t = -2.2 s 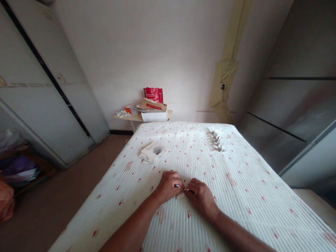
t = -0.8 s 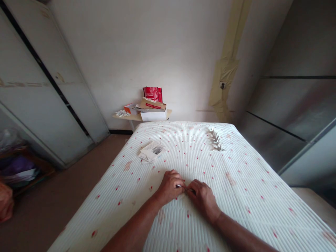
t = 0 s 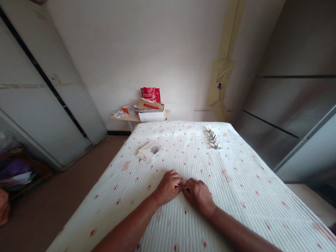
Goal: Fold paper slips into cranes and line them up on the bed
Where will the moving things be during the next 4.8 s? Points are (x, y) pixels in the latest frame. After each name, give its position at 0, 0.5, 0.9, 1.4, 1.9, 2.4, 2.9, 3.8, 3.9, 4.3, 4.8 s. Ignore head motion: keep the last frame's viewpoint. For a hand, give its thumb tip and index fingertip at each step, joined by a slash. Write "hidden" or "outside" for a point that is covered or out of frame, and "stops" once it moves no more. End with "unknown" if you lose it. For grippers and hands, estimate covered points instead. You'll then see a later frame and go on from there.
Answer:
left hand: (181, 184)/(181, 188) (177, 185)/(184, 178) (171, 187)/(178, 172) (178, 200)/(182, 193) (176, 198)/(182, 191) (175, 198)/(183, 190) (176, 198)/(182, 196) (175, 200)/(186, 188) (175, 201)/(186, 189) (173, 198)/(183, 190) (172, 197)/(182, 190)
right hand: (188, 187)/(186, 190) (193, 188)/(191, 192) (198, 188)/(188, 185) (190, 192)/(185, 190) (190, 190)/(183, 191) (187, 191)/(184, 192) (188, 193)/(184, 194) (190, 188)/(186, 191) (191, 188)/(185, 190) (197, 182)/(189, 182) (198, 187)/(188, 185)

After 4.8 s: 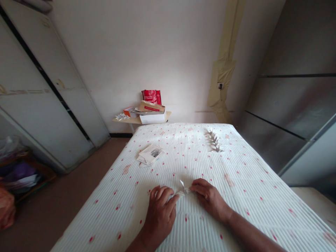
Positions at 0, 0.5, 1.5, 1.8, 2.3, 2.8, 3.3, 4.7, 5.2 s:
left hand: (172, 204)/(182, 197) (181, 212)/(186, 199) (177, 194)/(184, 190) (183, 195)/(187, 190) stops
right hand: (200, 193)/(189, 191) (193, 195)/(187, 195) (191, 195)/(186, 193) (194, 193)/(187, 193) (190, 190)/(184, 187) (191, 189)/(187, 189) (190, 190)/(188, 193) (187, 189)/(189, 195) (188, 192)/(190, 192)

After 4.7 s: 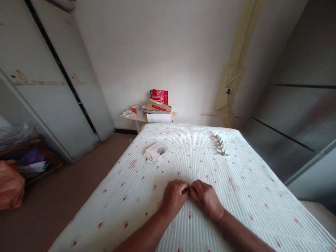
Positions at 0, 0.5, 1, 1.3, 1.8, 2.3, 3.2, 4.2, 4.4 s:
right hand: (192, 188)/(193, 194) (192, 191)/(195, 192) (192, 188)/(193, 194) (191, 188)/(193, 195) (198, 188)/(194, 190) (193, 188)/(193, 195) (196, 188)/(189, 189) (192, 191)/(185, 189) (191, 191)/(186, 190)

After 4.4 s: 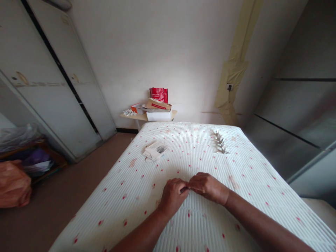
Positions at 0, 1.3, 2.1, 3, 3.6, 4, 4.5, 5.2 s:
left hand: (186, 190)/(188, 190) (186, 190)/(187, 192) (185, 189)/(188, 192) (185, 189)/(189, 191) (185, 189)/(186, 193) (185, 189)/(187, 193) (183, 191)/(189, 182) (181, 210)/(186, 191)
right hand: (190, 189)/(185, 188) (191, 188)/(186, 188) (190, 189)/(187, 189) (189, 188)/(190, 190) (189, 188)/(189, 191) (188, 187)/(191, 192) (198, 185)/(195, 187) (195, 200)/(190, 188)

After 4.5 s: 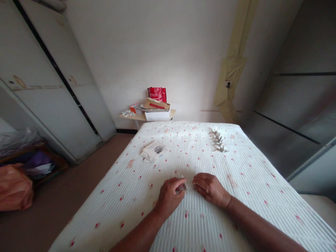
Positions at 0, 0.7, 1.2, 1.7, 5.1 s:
newsprint paper crane: (184, 185) (185, 184) (185, 184) (185, 184) (225, 156)
left hand: (181, 191)/(187, 182) (178, 211)/(183, 191) (179, 209)/(183, 191) (175, 205)/(179, 194) unknown
right hand: (196, 185)/(193, 187) (193, 200)/(187, 188) (193, 198)/(189, 186) (195, 216)/(190, 199) (218, 165)/(220, 158)

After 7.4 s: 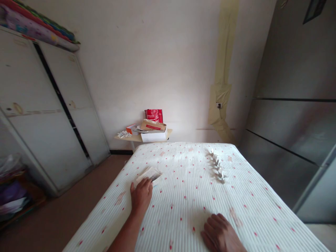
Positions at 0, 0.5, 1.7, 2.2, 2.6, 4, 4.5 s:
newspaper slip with dark photo: (150, 175) (149, 175) (148, 180) (148, 179) (150, 179) (174, 200) (173, 201)
left hand: (150, 184)/(153, 181) (150, 183)/(152, 184) (132, 184)/(135, 181) (132, 185)/(136, 181) (133, 185)/(136, 181) (146, 187)/(150, 180) (155, 196)/(151, 176)
right hand: (203, 230)/(209, 239) (204, 228)/(209, 237) (152, 251)/(153, 250) (146, 193)/(149, 189) (149, 189)/(150, 193) (180, 214)/(182, 216) (180, 213)/(182, 217)

